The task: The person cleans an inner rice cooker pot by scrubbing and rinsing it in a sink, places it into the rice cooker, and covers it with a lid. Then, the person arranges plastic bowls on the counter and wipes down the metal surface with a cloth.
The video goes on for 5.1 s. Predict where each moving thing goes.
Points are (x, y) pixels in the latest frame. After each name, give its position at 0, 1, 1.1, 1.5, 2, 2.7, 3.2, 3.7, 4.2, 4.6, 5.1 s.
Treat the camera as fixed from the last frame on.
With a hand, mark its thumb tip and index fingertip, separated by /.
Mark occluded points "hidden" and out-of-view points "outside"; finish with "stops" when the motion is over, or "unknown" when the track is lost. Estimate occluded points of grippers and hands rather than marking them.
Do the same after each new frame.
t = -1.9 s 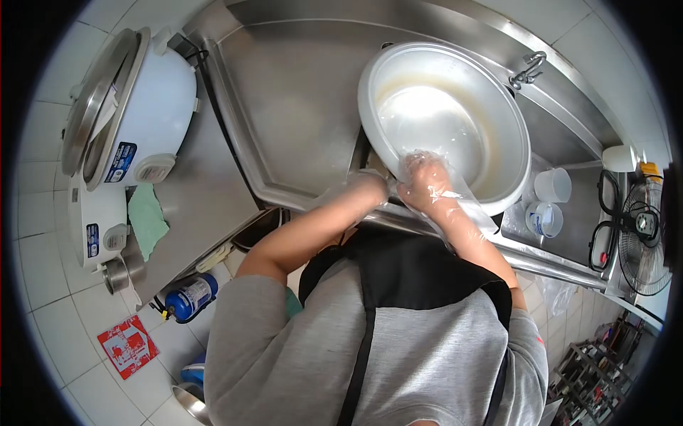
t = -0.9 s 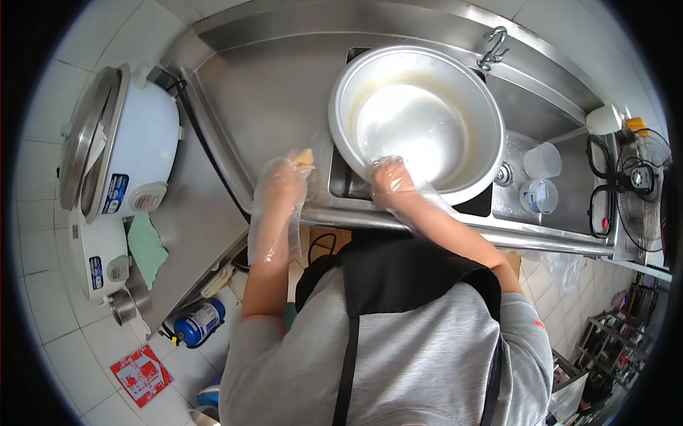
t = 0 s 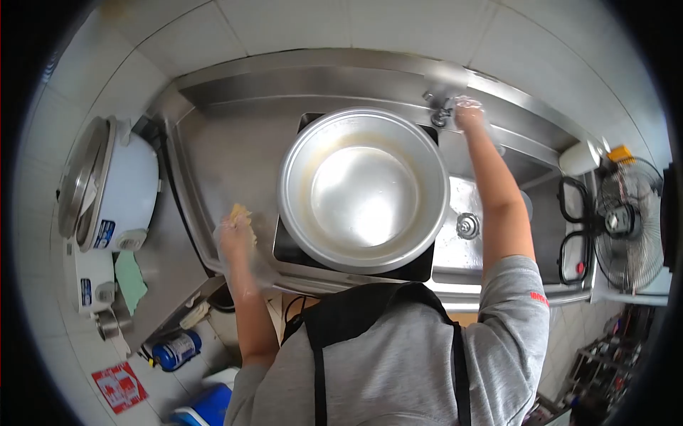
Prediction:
green scouring sponge: hidden hidden hidden hidden hidden (491, 186) (376, 152) (346, 151) (314, 180) (370, 209) (379, 178)
chrome gooseneck faucet: (441, 104) (449, 93) (449, 93) (449, 93) (450, 93) (443, 103) stops
left hand: (242, 217)/(234, 213) (260, 216)/(235, 204) (256, 218)/(230, 205) (446, 166)/(444, 157) (481, 120)/(479, 118) (384, 190)/(386, 171) (291, 185)/(275, 165) stops
right hand: (459, 108)/(461, 104) (516, 226)/(519, 230) (512, 232)/(512, 234) (493, 244)/(493, 243) (514, 246)/(513, 245) (492, 188)/(492, 180) (373, 153)/(372, 151) (347, 152)/(349, 149) (317, 185)/(316, 182) (372, 210)/(373, 211) (373, 175)/(373, 172)

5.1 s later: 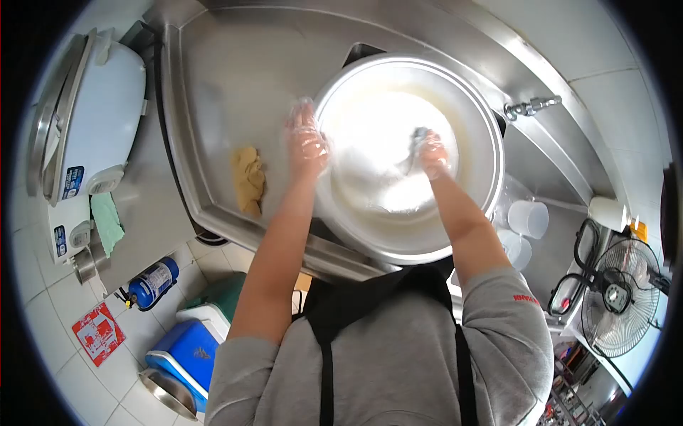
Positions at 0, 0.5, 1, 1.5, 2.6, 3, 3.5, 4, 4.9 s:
green scouring sponge: (420, 143) (414, 158) (348, 183) (437, 157) (361, 109) (434, 195) (337, 156) (430, 213) (357, 199)
left hand: (320, 131)/(307, 101) (321, 131)/(307, 101) (323, 131)/(308, 102) (324, 130)/(308, 102) (323, 130)/(308, 101) (324, 132)/(307, 106) (322, 129)/(310, 101) (321, 127)/(310, 101) (315, 119)/(314, 102)
right hand: (416, 138)/(415, 134) (414, 158)/(411, 152) (354, 182)/(351, 181) (436, 165)/(433, 165) (362, 112)/(363, 112) (418, 184)/(420, 182) (332, 166)/(332, 165) (424, 212)/(428, 208) (357, 205)/(352, 184)

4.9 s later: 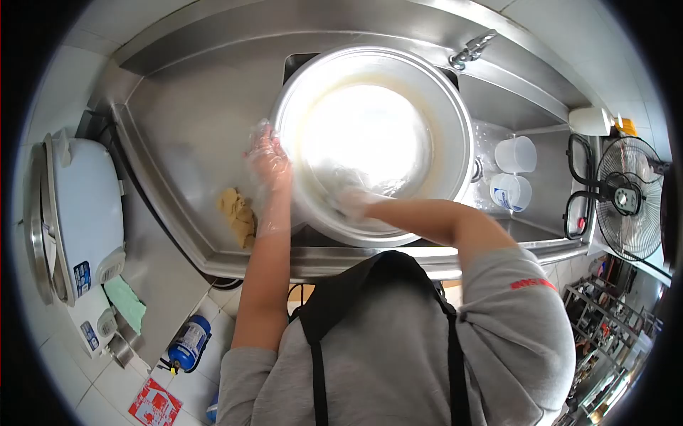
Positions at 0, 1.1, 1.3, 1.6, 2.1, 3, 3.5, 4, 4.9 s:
large metal inner rice cooker pot: (372, 146) (372, 143) (371, 144) (371, 145) (376, 148) (385, 147) (483, 151) (536, 168) (532, 166)
green scouring sponge: (343, 199) (336, 190) (313, 129) (407, 112) (346, 196) (504, 65) (476, 98) (431, 62) (540, 166)
chrome gooseneck faucet: (473, 49) (473, 49) (473, 49) (473, 49) (473, 49) (473, 39) (470, 34) stops
left hand: (275, 141)/(268, 126) (274, 139)/(265, 126) (274, 140)/(267, 126) (274, 139)/(267, 126) (278, 135)/(269, 125) (275, 212)/(274, 193) (430, 185)/(380, 171) (528, 171)/(489, 180) (565, 184)/(522, 165)
right hand: (345, 204)/(333, 187) (336, 191)/(337, 189) (314, 136)/(315, 132) (406, 117)/(410, 103) (346, 215)/(348, 212) (503, 59)/(496, 50) (475, 85)/(468, 74) (437, 61)/(428, 63) (540, 157)/(533, 154)

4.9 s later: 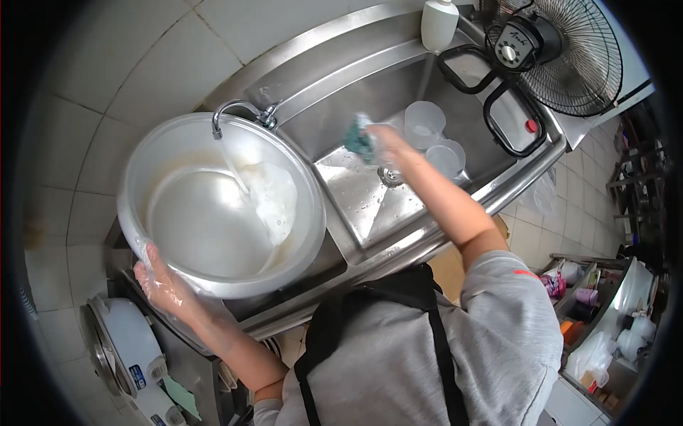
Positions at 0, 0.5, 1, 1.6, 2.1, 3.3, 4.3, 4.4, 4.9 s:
large metal inner rice cooker pot: (222, 206) (214, 205) (185, 219) (182, 215) (181, 212) (187, 199) (215, 198) (216, 200) (218, 207)
green scouring sponge: (361, 140) (437, 170) hidden hidden hidden hidden hidden hidden hidden
left hand: (149, 245)/(152, 249) (148, 243)/(150, 250) (149, 247)/(156, 256) (147, 253)/(160, 263) (155, 252)/(165, 260) (170, 237)/(158, 241) (187, 249)/(165, 254) (185, 249)/(164, 255) (177, 250)/(155, 256)
right hand: (361, 130)/(356, 134) (397, 131)/(416, 109) (218, 143)/(214, 152) (207, 246)/(217, 253) (206, 267)/(203, 268) (249, 234)/(245, 243) (192, 153)/(202, 158) (205, 147)/(212, 153) (238, 152)/(221, 158)

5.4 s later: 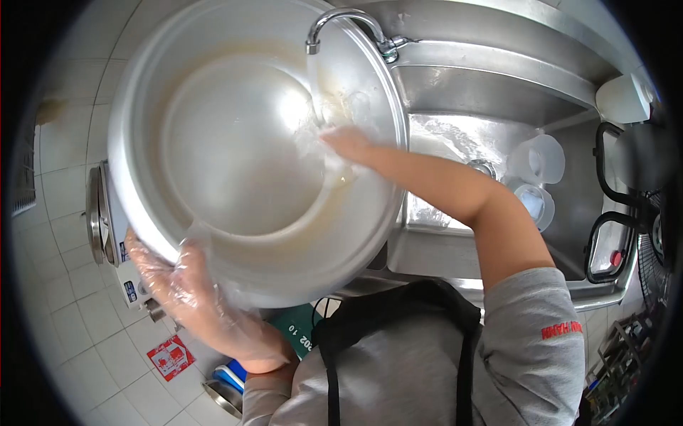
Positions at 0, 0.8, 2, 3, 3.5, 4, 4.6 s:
large metal inner rice cooker pot: (258, 152) (225, 175) (291, 151) (240, 207) (210, 229) (188, 267) (193, 210)
clear plastic tub: (537, 161) (537, 161) (581, 134) (628, 165) stops
left hand: (195, 232)/(150, 208) (166, 253)/(170, 237) (158, 241)/(164, 226) (169, 256)/(131, 222) (162, 252)/(157, 243) (166, 254)/(156, 251) (114, 235)/(125, 205)
right hand: (314, 140)/(319, 136) (159, 161)/(154, 195) (573, 141)/(576, 138) (365, 71)/(360, 51) (98, 107)/(155, 87) (140, 55)/(190, 34) (310, 74)/(306, 76)

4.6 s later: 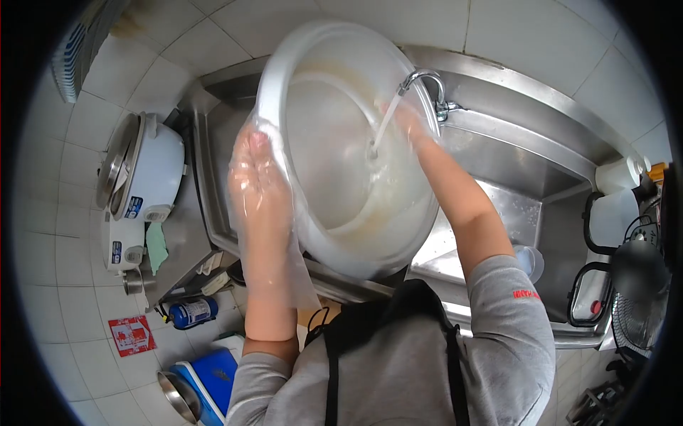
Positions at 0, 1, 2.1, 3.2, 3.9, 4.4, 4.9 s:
large metal inner rice cooker pot: (346, 149) (339, 158) (343, 146) (515, 224) (497, 285) (433, 252) (418, 189)
left hand: (258, 131)/(261, 122) (252, 141)/(250, 135) (251, 145)/(262, 131) (501, 239)/(475, 172) (583, 300)/(572, 247) (545, 287)/(534, 226) (494, 183)/(506, 203)
right hand: (387, 110)/(381, 110) (342, 246)/(324, 210) (305, 64)/(307, 64) (433, 193)/(444, 181) (532, 244)/(539, 253) (457, 284)/(484, 294) (431, 275)/(460, 271)

